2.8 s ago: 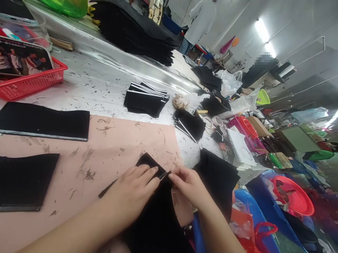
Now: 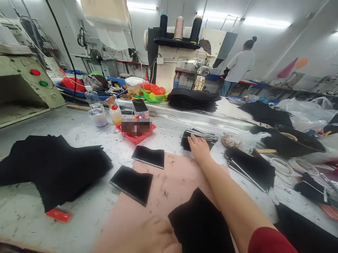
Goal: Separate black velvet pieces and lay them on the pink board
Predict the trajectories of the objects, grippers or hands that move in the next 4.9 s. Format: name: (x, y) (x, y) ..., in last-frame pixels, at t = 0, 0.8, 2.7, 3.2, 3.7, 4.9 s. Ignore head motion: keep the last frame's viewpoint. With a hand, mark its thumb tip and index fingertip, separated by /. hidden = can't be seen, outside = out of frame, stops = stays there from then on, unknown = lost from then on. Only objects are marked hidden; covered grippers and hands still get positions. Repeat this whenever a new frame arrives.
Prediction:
large shaped black velvet piece: (201, 225) (201, 225) (201, 225) (208, 207) (213, 192) (203, 204)
small taped black velvet piece: (196, 143) outside outside outside outside outside
right hand: (193, 143)/(187, 137) outside unknown

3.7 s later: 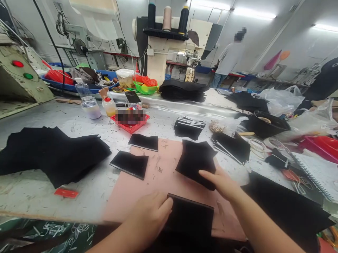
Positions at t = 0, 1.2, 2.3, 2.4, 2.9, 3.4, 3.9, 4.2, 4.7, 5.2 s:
large shaped black velvet piece: (196, 163) (190, 174) (189, 170) stops
small taped black velvet piece: (189, 219) (192, 222) (198, 224) (199, 225) (202, 225) (204, 229) (204, 226) (205, 226) (204, 225) (202, 226)
left hand: (167, 207)/(171, 208) (176, 231)/(177, 211) outside/(196, 216) outside/(196, 216) outside/(203, 221) outside/(203, 220) outside/(202, 220) outside/(203, 220) outside/(198, 218) (199, 247)/(198, 213)
right hand: (200, 167)/(197, 160) (195, 191)/(191, 185) (209, 193)/(203, 177) (210, 192)/(204, 178) (210, 193)/(204, 181) (217, 200)/(206, 179) (215, 197)/(207, 180) (214, 196)/(207, 181) (217, 200)/(210, 195) (215, 208)/(201, 199)

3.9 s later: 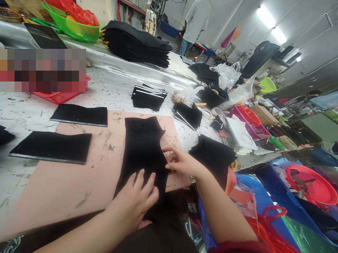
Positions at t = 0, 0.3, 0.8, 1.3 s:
left hand: (155, 221)/(156, 189) (155, 222)/(156, 189) (152, 222)/(152, 189) (151, 213)/(151, 185)
right hand: (167, 167)/(162, 153) (167, 166)/(162, 154) (169, 169)/(163, 166) (166, 177)/(155, 172)

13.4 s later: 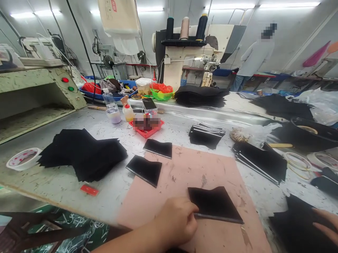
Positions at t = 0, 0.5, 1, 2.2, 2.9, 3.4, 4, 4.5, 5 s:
large shaped black velvet piece: hidden hidden hidden outside outside outside (228, 252) (238, 248) (241, 248)
left hand: (190, 217)/(200, 211) (191, 214)/(200, 210) (196, 237)/(200, 229) (189, 237)/(196, 245) (188, 236)/(206, 237) (188, 234)/(204, 235) (203, 240)/(207, 239) (222, 238)/(224, 236) (224, 245)/(224, 238)

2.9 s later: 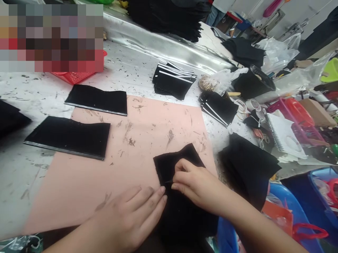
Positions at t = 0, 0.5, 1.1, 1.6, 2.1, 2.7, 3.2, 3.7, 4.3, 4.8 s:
small taped black velvet piece: (172, 162) (172, 162) (172, 162) (172, 162) (172, 159) (176, 154) (177, 153) (177, 154) (175, 156) (174, 153)
large shaped black velvet piece: (185, 221) (184, 220) (188, 204) (196, 195) (197, 192) (197, 193) (197, 193) (195, 197) (192, 207) (195, 206)
left hand: (146, 214)/(168, 202) (147, 211)/(166, 198) (164, 207)/(169, 199) (183, 194)/(184, 188) (183, 195)/(183, 188) (183, 182)/(186, 180) (182, 180)/(186, 179) (178, 185)/(181, 182) (183, 194)/(181, 189) (179, 186)/(184, 186)
right hand: (172, 184)/(177, 189) (172, 183)/(177, 187) (192, 174)/(195, 180) (209, 170)/(208, 162) (208, 170)/(211, 163) (209, 164)/(209, 161) (209, 165)/(212, 162) (214, 177)/(201, 164) (197, 191)/(193, 169) (208, 170)/(200, 160)

